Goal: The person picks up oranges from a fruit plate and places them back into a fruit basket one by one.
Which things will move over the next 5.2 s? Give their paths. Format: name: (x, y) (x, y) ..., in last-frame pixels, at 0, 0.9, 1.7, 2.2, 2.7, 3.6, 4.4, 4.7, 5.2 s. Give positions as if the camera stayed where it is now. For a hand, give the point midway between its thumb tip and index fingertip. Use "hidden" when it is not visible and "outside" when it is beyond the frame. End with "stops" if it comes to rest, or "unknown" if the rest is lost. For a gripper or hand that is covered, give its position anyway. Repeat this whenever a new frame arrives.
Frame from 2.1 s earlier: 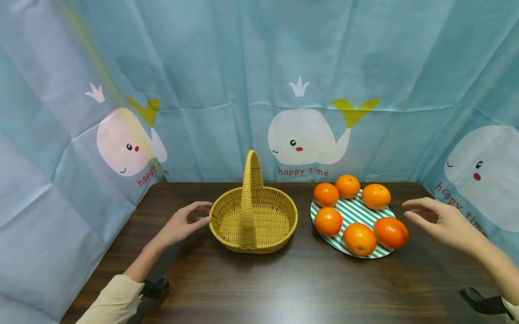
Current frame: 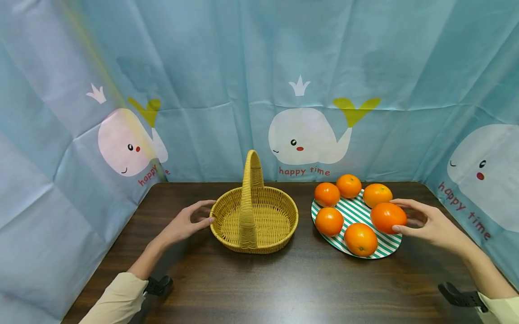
large reddish orange: (388, 218) (349, 205) (319, 202) (297, 204) (284, 213) (247, 229) stops
right hand: (391, 217) (350, 204) (320, 201) (296, 202) (283, 212) (303, 206) (349, 205) (362, 208) (369, 216)

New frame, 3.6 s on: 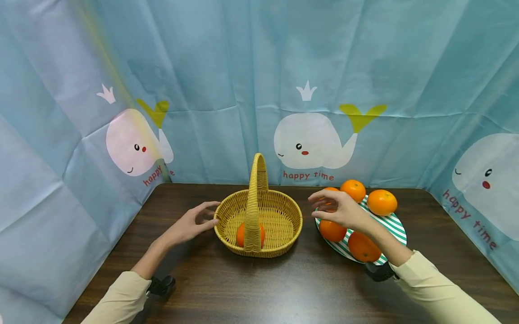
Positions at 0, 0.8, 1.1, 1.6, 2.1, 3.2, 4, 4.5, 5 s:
large round orange: (364, 246) (364, 246) (364, 246) (364, 246) (364, 246) (373, 233) (353, 218) (341, 212) (328, 208)
right hand: (307, 210) (354, 210) (367, 213) (374, 221) (365, 234) (372, 230) (353, 216) (342, 210) (327, 205)

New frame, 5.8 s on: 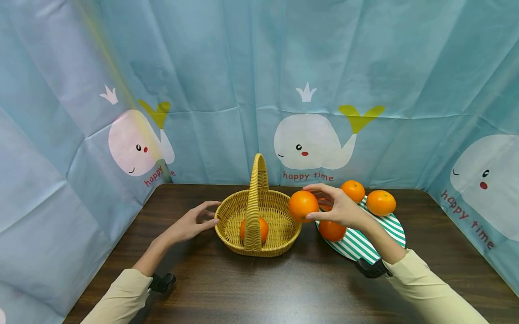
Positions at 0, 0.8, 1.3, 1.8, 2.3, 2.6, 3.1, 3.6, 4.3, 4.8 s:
large round orange: (303, 207) (288, 217) (276, 213) stops
smooth round orange: (332, 228) (332, 228) (332, 228) (332, 228) (332, 228) (332, 228) (333, 226) (333, 226) (336, 221) (323, 211)
right hand: (301, 204) (284, 216) (301, 211) (328, 209) (345, 214) (341, 219) (331, 223) (330, 225) (333, 219) (321, 210)

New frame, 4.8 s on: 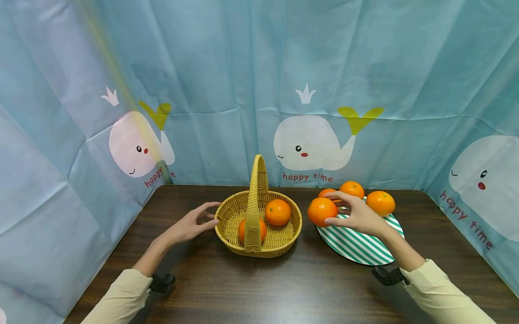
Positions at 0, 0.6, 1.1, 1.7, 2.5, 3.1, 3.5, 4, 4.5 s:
smooth round orange: (323, 212) (310, 207) (295, 211) (284, 224) (277, 233) stops
right hand: (321, 211) (308, 206) (292, 211) (280, 223) (290, 220) (316, 215) (333, 211) (341, 209) (338, 205)

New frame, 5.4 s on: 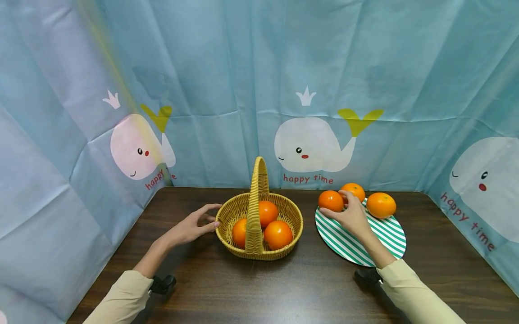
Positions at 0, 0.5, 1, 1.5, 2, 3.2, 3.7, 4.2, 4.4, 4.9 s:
small reddish orange: (331, 202) (330, 202) (329, 202) (324, 201) (315, 201) (289, 202) (274, 213) stops
right hand: (327, 202) (327, 200) (326, 200) (323, 199) (313, 200) (287, 202) (290, 205) (310, 207) (319, 205) (346, 205)

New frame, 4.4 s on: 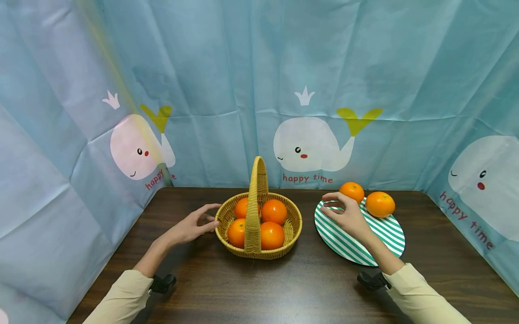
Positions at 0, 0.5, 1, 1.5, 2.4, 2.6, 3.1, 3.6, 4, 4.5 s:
flattened yellowish orange: (380, 204) (380, 204) (380, 204) (380, 204) (380, 204) (381, 204) (387, 206) (387, 202) (375, 199) (359, 196)
right hand: (318, 205) (345, 204) (377, 202) (387, 199) (378, 200) (380, 200) (386, 202) (387, 199) (374, 196) (356, 194)

